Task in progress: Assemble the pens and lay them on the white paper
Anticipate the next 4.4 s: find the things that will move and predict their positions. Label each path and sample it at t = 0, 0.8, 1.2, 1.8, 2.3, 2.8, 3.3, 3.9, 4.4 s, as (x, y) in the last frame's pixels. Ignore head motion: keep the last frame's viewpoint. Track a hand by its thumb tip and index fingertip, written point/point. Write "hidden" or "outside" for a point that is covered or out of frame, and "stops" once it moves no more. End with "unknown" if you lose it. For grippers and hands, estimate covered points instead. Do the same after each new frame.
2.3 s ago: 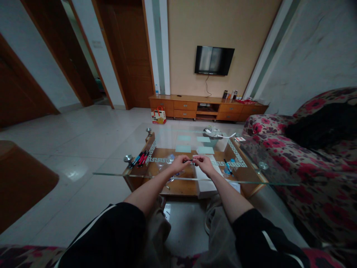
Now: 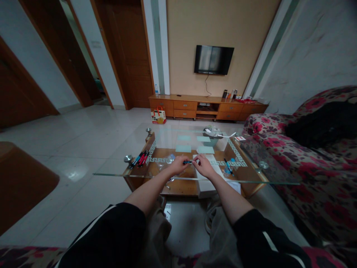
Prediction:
left hand: (189, 164)/(190, 164) (189, 165)/(189, 165) (188, 161)/(187, 162) (186, 159)/(186, 161) stops
right hand: (193, 161)/(194, 162) (193, 160)/(194, 164) (197, 154)/(197, 157) (202, 155)/(200, 155) (197, 163)/(196, 162) (204, 154)/(205, 152) (202, 154)/(202, 153) (201, 154)/(202, 154) (196, 159)/(197, 155)

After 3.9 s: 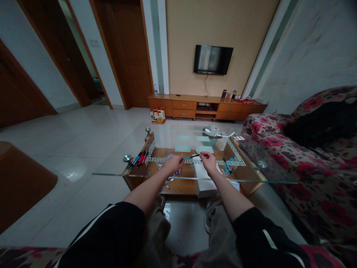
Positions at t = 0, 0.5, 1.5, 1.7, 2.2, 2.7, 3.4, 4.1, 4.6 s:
right hand: (201, 154)/(201, 153) (196, 158)/(196, 155) (193, 165)/(192, 162) (192, 165)/(191, 163) (194, 160)/(193, 159) (192, 160)/(192, 158) (191, 161)/(190, 160) (192, 159)/(192, 162) (192, 159)/(192, 164)

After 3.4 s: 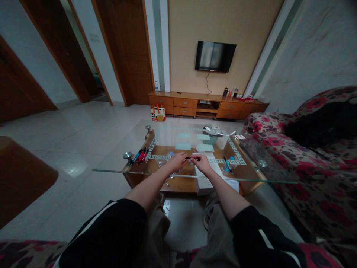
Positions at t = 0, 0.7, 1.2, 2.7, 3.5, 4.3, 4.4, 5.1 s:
blue pen with black grip: (189, 158) (189, 158) (190, 159) (194, 160) (223, 154) (231, 160) stops
left hand: (188, 160)/(189, 159) (188, 160)/(189, 160) (188, 161)/(189, 161) (192, 173)/(194, 166) (185, 166)/(186, 162) (175, 160)/(175, 158) (174, 160)/(174, 158) (147, 156)/(146, 155)
right hand: (191, 159)/(191, 158) (192, 157)/(192, 160) (192, 157)/(192, 162) (194, 156)/(194, 156) (222, 153)/(223, 151) (229, 161)/(228, 162) (230, 161)/(228, 163) (223, 156)/(223, 155)

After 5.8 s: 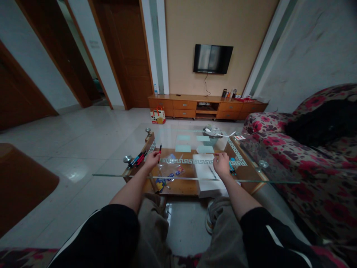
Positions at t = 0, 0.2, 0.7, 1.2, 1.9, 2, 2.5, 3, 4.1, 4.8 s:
red pen with black grip: (160, 152) (170, 153) (184, 161) (187, 162) (188, 161) (189, 161) (188, 163) (188, 161) stops
left hand: (161, 154)/(161, 154) (172, 153)/(172, 154) (182, 165)/(183, 164) (187, 164)/(187, 162) (187, 162)/(186, 162) (187, 162)/(186, 162) (187, 164)/(189, 163) (187, 164)/(187, 163) (186, 165)/(185, 164) (184, 164)/(182, 164)
right hand: (217, 158)/(216, 155) (212, 157)/(211, 154) (197, 156)/(195, 161) (192, 160)/(192, 167) (196, 154)/(194, 162) (196, 155)/(194, 164) (191, 161)/(192, 167) (192, 160)/(192, 164) (193, 162)/(194, 162) (196, 163)/(193, 162)

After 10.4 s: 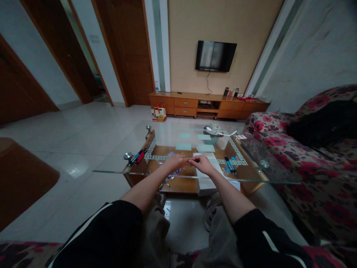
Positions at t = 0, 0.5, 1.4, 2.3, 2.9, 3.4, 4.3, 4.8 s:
left hand: (189, 163)/(188, 163) (187, 163)/(187, 163) (182, 160)/(181, 160) (181, 161)/(181, 161) (181, 161)/(181, 161) (181, 161)/(181, 161) (184, 162)/(183, 161) (187, 163)/(187, 162)
right hand: (190, 161)/(190, 163) (189, 161)/(191, 165) (195, 159)/(195, 162) (201, 160)/(198, 158) (199, 163)/(195, 156) (199, 162)/(194, 157) (192, 158)/(192, 161) (191, 160)/(192, 164)

